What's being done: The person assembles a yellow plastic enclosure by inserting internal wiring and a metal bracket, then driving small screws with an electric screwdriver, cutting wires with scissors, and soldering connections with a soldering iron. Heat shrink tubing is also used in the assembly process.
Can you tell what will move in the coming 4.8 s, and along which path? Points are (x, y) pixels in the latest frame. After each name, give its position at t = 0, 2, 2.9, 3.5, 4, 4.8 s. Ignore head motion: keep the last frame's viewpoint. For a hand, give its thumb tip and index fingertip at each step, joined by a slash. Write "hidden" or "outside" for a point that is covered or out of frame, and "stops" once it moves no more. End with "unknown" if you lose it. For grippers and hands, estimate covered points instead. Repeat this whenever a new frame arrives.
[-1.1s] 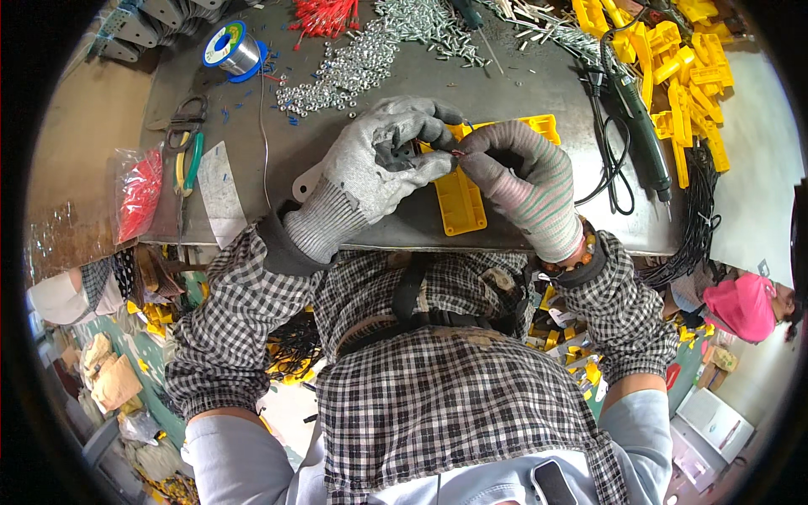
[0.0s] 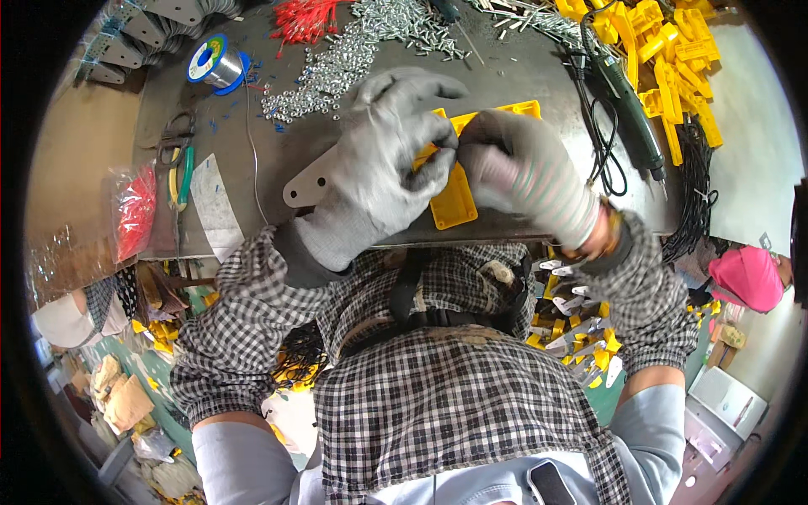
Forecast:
soldering iron with orange collar: hidden outside (548, 64) (540, 64) (537, 64) (542, 53)
solder wire strand: (254, 158) hidden (432, 142) (442, 138) (446, 139) (449, 131)
right hand: (471, 167)/(463, 154) outside (574, 35)/(550, 47) (562, 34)/(543, 46) (555, 33)/(536, 47) (559, 25)/(543, 38)

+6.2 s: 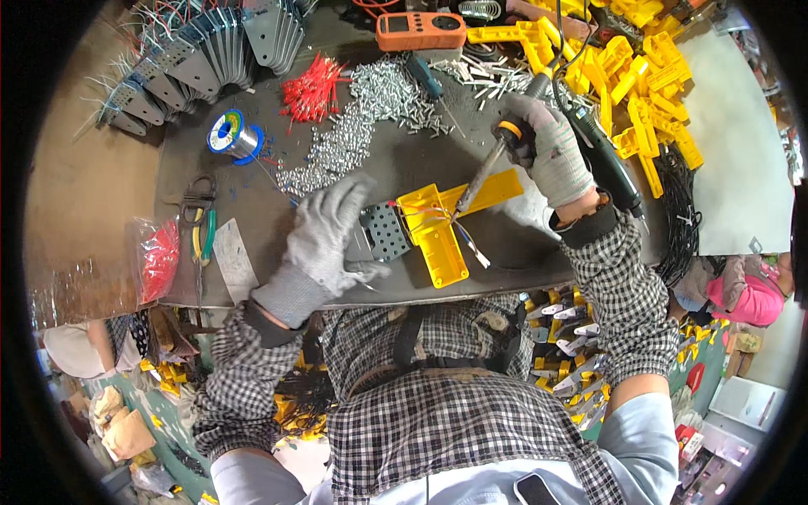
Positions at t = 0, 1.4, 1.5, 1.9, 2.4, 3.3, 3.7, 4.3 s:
yellow plastic enclosure with metal bracket: (431, 225) (438, 259) (437, 259) (420, 261) (424, 267) (421, 271) (454, 289) (477, 296)
teal-handled screwdriver: (427, 78) (427, 78) (427, 78) (427, 78) (427, 78) (427, 78) (421, 64) (649, 235)
black cable with sleeved wire ends: (490, 268) (497, 225) (463, 236) (451, 234) (445, 233) (455, 253) (489, 278) (516, 285)
left hand: (384, 267)/(369, 182) (435, 238)/(453, 213) (435, 236)/(447, 215) (403, 238)/(403, 218) (422, 241)/(432, 226) (395, 263)/(414, 242) (442, 279)/(480, 236) (482, 263)/(516, 232)
right hand: (517, 98)/(502, 115) (523, 244)/(514, 236) (473, 246)/(476, 234) (453, 244)/(450, 233) (458, 245)/(457, 228) (470, 294)/(456, 282) (419, 73)/(437, 67) (679, 228)/(622, 221)

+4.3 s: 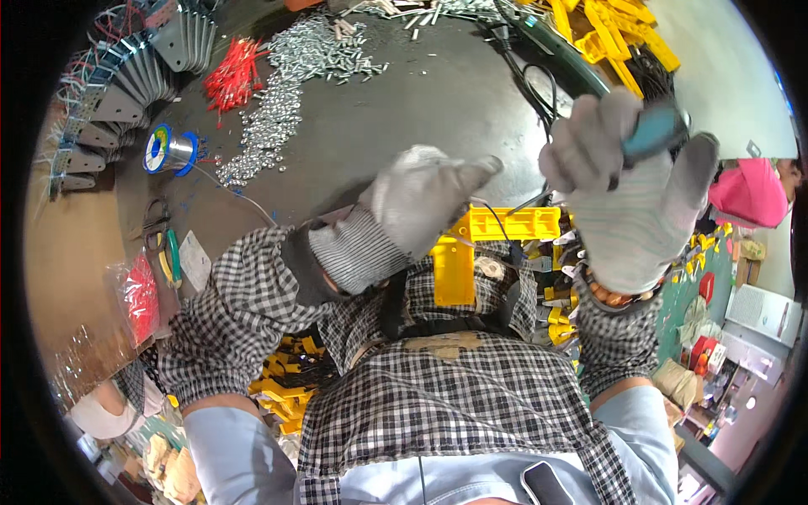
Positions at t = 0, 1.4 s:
black cable with sleeved wire ends: (497, 221) (497, 247)
left hand: (452, 204)/(483, 161) (435, 264)/(418, 145)
right hand: (684, 121)/(606, 119) (612, 176)/(579, 230)

